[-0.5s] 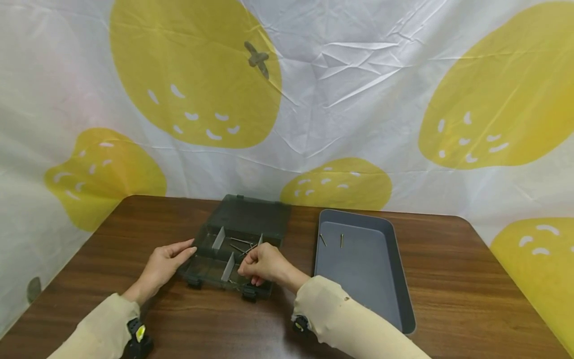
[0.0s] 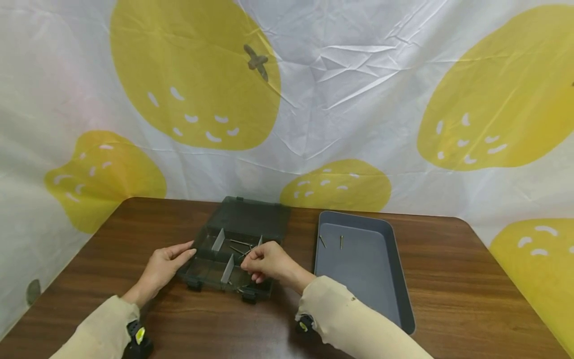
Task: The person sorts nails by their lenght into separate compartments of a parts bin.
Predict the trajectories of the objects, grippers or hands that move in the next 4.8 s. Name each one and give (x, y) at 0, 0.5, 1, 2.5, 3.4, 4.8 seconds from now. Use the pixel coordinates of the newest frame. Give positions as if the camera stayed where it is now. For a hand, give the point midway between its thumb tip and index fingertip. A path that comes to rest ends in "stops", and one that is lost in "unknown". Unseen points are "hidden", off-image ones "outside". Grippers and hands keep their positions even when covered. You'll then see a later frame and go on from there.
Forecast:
short brass-colored nail: (341, 242) (341, 242) hidden (340, 242) (339, 241) (333, 227)
right hand: (250, 263) (277, 236) (326, 228) (341, 240) (344, 242) (335, 228)

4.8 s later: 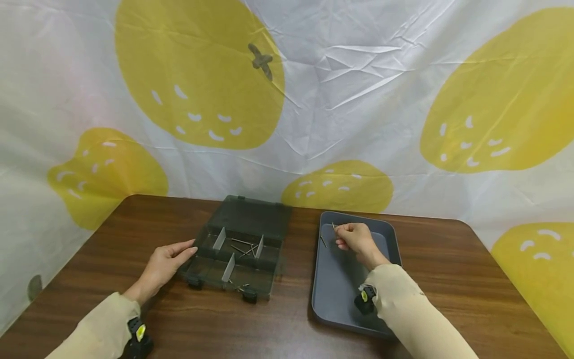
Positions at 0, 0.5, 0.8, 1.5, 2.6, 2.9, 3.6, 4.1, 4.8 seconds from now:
short brass-colored nail: (335, 227) (299, 224) (276, 234) (244, 258) (247, 284) stops
right hand: (336, 229) (305, 228) (284, 238) (257, 262) (252, 268) (253, 265) (265, 249) (300, 227) (329, 225)

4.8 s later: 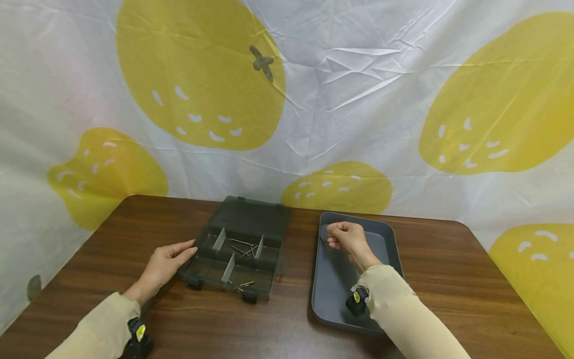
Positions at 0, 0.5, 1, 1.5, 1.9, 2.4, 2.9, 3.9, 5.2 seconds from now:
short metal nail: (322, 242) (324, 243) (322, 241) (323, 242) (322, 242) (322, 241) (323, 240) (316, 224) (248, 252)
right hand: (329, 226) (327, 235) (326, 239) (325, 240) (327, 242) (328, 243) (327, 240) (320, 226) (258, 255)

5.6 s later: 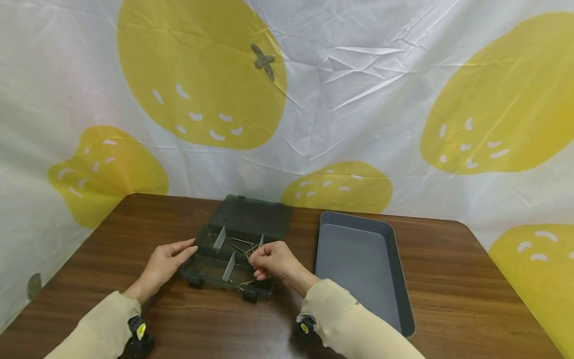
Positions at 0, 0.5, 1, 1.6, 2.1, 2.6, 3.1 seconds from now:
short metal nail: (246, 255) (244, 260) (245, 281) stops
right hand: (256, 259) (255, 262) (254, 262) (256, 259) (274, 234) (294, 218) (295, 217)

